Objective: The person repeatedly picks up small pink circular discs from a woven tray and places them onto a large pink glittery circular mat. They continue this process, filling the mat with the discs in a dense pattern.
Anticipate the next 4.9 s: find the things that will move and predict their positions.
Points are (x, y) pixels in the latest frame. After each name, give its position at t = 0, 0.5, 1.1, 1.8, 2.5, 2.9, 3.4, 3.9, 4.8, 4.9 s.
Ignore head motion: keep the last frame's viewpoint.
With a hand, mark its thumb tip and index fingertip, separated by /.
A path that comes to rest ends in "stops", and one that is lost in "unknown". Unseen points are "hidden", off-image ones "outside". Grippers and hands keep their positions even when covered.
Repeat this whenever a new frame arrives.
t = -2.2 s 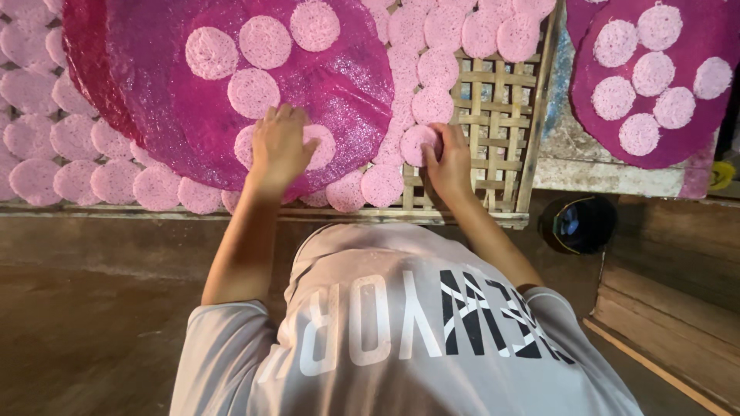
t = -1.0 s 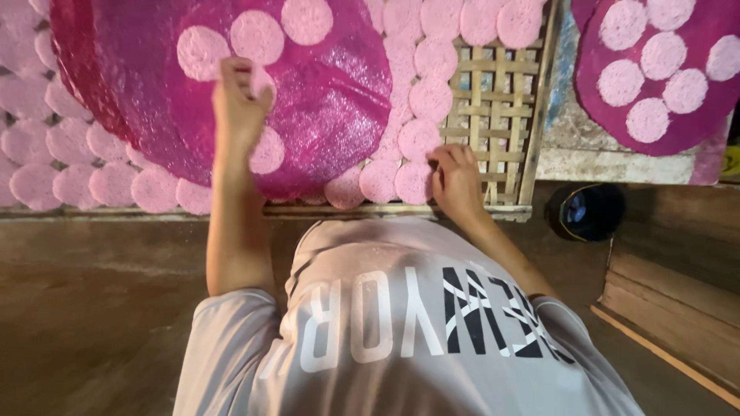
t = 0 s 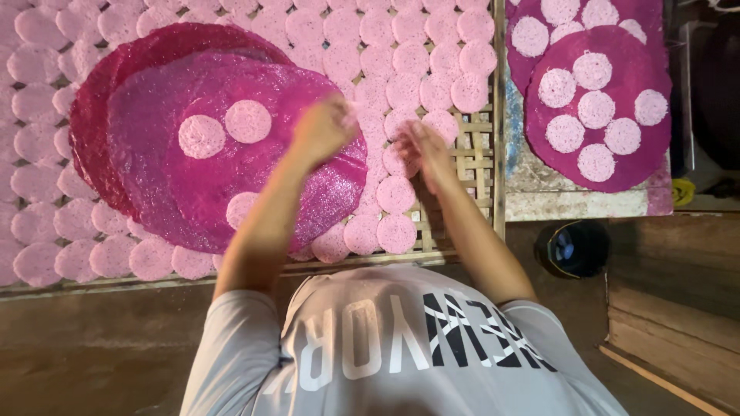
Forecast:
pink disc: (345, 116) (455, 120) (463, 129) stops
pink disc: (247, 120) (239, 114) (386, 158) (428, 161) stops
pink disc: (201, 136) (201, 136) (201, 136) (205, 127) (421, 189) (424, 197) stops
pink disc: (243, 211) (243, 211) (243, 211) (243, 211) (244, 215) (330, 201) (424, 226) (403, 238) stops
round magenta mat: (260, 156) (260, 156) (260, 156) (260, 156) (260, 156) (260, 156) (260, 156) (263, 163) (213, 161) (124, 154)
left hand: (348, 127)/(343, 118) (244, 115)/(222, 92) (359, 160)/(349, 138) (217, 134)/(197, 117) (243, 214)/(221, 197) (340, 207)/(331, 197) (347, 190)/(326, 149) (259, 162)/(239, 142) (88, 176)/(90, 175) (1, 178)/(3, 175)
right hand: (417, 126)/(413, 125) (461, 123)/(468, 106) (411, 153)/(395, 147) (423, 158)/(432, 139) (425, 190)/(429, 171) (421, 187)/(419, 174) (428, 229)/(429, 205) (430, 217)/(440, 194) (346, 168)/(345, 155) (334, 173)/(334, 158)

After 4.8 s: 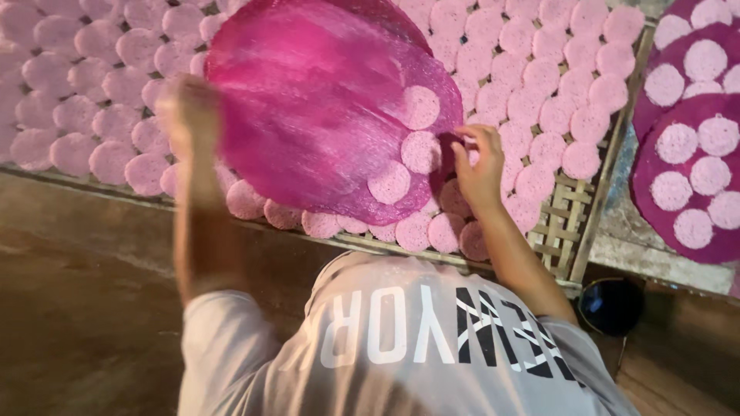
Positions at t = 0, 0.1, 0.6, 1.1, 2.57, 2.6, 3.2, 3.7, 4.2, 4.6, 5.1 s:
pink disc: (421, 151) (421, 151) (439, 116) (548, 163) (562, 162) stops
pink disc: (419, 107) (419, 107) (419, 107) (413, 83) (547, 195) stops
pink disc: hidden (385, 57) (385, 57) (385, 57) (384, 53) (396, 54) (528, 234) stops
pink disc: (388, 181) (388, 181) (388, 181) (388, 181) (388, 181) (388, 181) (389, 167) (410, 178) (549, 246) (561, 245) (556, 239)
pink disc: hidden (378, 119) (378, 119) (378, 119) (378, 119) (378, 119) (378, 119) (378, 119) (378, 119) (361, 126) (433, 161)
round magenta mat: (318, 106) (237, 78) (211, 51) stops
left hand: (204, 90)/(207, 89) (129, 71)/(130, 69) (362, 79)/(370, 58) (390, 74)/(392, 57) (385, 50)/(373, 43) (396, 63)/(388, 55) (380, 159)/(391, 136) (413, 190)/(415, 181) (384, 108)/(371, 76) (349, 104)/(347, 93) (422, 181)/(431, 162)
right hand: (451, 145)/(454, 132) (436, 147)/(440, 132) (455, 124)/(454, 117) (547, 162)/(566, 152) (518, 187)/(523, 177) (508, 186)/(510, 176) (527, 236)/(540, 220) (515, 223)/(517, 212) (551, 247)/(556, 238) (570, 251)/(587, 239) (505, 215)/(489, 202)

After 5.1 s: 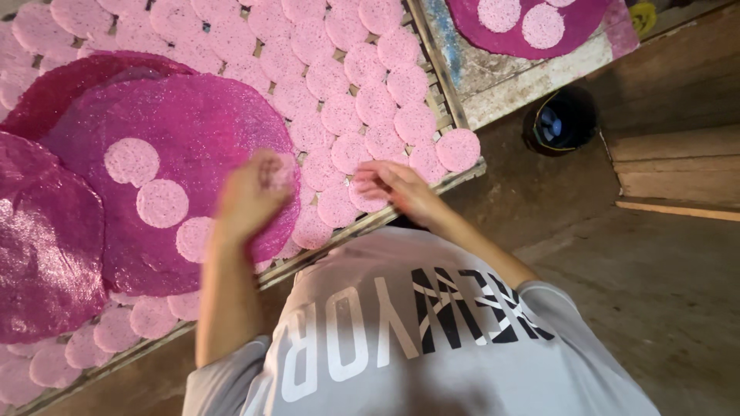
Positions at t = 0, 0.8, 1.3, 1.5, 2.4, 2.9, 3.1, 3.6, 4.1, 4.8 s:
pink disc: (398, 49) (398, 49) (398, 49) (398, 49) (398, 49) (398, 49) (398, 49) (403, 17) (388, 40) (377, 42)
pink disc: (279, 173) (439, 112) (449, 119) stops
pink disc: (132, 161) (129, 158) (250, 114) (402, 99) (448, 67) (431, 72) (437, 92) stops
pink disc: (162, 202) (162, 202) (162, 202) (162, 202) (162, 202) (162, 202) (162, 202) (162, 169) (173, 160) (408, 35)
left hand: (286, 194)/(283, 171) (137, 169)/(102, 166) (264, 128)/(261, 108) (378, 108)/(373, 92) (390, 85)/(384, 75) (384, 80)/(379, 78) (372, 84)/(370, 79) (186, 165)/(156, 156) (194, 169)/(181, 156) (319, 133)/(309, 118)
right hand: (384, 166)/(368, 162) (441, 111)/(447, 85) (366, 122)/(344, 124) (416, 99)/(412, 82) (453, 65)/(456, 44) (436, 57)/(441, 31) (409, 41)/(412, 24) (408, 19)/outside (377, 56)/(374, 38) (415, 31)/(409, 10)

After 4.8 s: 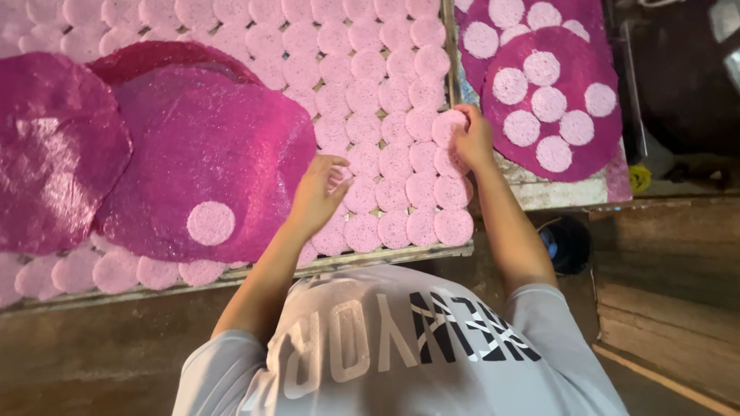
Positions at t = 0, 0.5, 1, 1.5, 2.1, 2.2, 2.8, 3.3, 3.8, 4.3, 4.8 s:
pink disc: (450, 127) (425, 167) stops
pink disc: (210, 223) (210, 223) (206, 237) (263, 200) (262, 198) (268, 194) (321, 194) (317, 194) (323, 201) (326, 199) (315, 197)
round magenta mat: (49, 153) (49, 153) (49, 153) (49, 153) (58, 157) (10, 159) (217, 198) (249, 189) (228, 173) (213, 170) (203, 179)
round purple-pink mat: (208, 165) (208, 165) (160, 217) outside outside outside outside outside hidden hidden hidden
round dark red mat: (162, 54) (162, 54) (162, 54) (162, 54) (162, 54) (162, 54) (162, 54) (162, 54) (61, 160) hidden hidden
left hand: (351, 182)/(346, 166) (173, 239)/(143, 233) (154, 241)/(142, 250) (120, 192)/(100, 189) outside outside (221, 207)/(205, 188) (161, 180)/(148, 166) (144, 139)/(130, 128) (113, 141)/(92, 133) (94, 142)/(68, 105)
right hand: (456, 126)/(457, 108) (388, 134)/(388, 115) (210, 244)/(201, 215) (256, 210)/(259, 202) (257, 206)/(262, 195) (259, 202)/(264, 193) (316, 199)/(321, 187) (312, 200)/(317, 191) (318, 208)/(324, 196) (320, 207)/(326, 195) (311, 204)/(318, 196)

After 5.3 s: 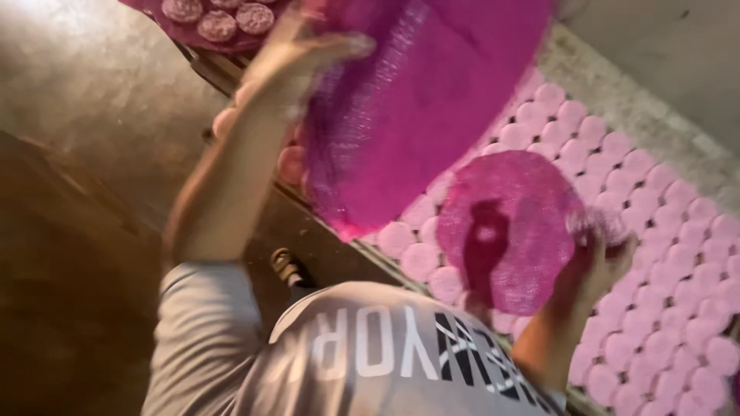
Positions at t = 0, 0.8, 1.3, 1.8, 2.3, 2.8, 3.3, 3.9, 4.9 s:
pink disc: (594, 224) outside hidden hidden hidden hidden hidden hidden hidden
round magenta mat: (422, 92) outside outside outside (368, 87) (382, 140) (392, 161) (316, 80) (286, 76)
small round magenta mat: (511, 231) (511, 231) (511, 231) (511, 231) (671, 304) (614, 228) (403, 145) (314, 76) (283, 73)
left hand: (359, 59)/(346, 23) outside outside outside (312, 41)/(295, 9) (336, 107)/(332, 76) (343, 122)/(343, 99) (254, 58)/(239, 40) (349, 234)/(360, 243)
right hand: (593, 226)/(603, 242) outside (306, 54)/(306, 33) (537, 227)/(550, 228) (556, 255)/(558, 258) (528, 173)/(525, 164) (381, 144)/(374, 125) (529, 255)/(543, 254) (557, 371)/(573, 371)

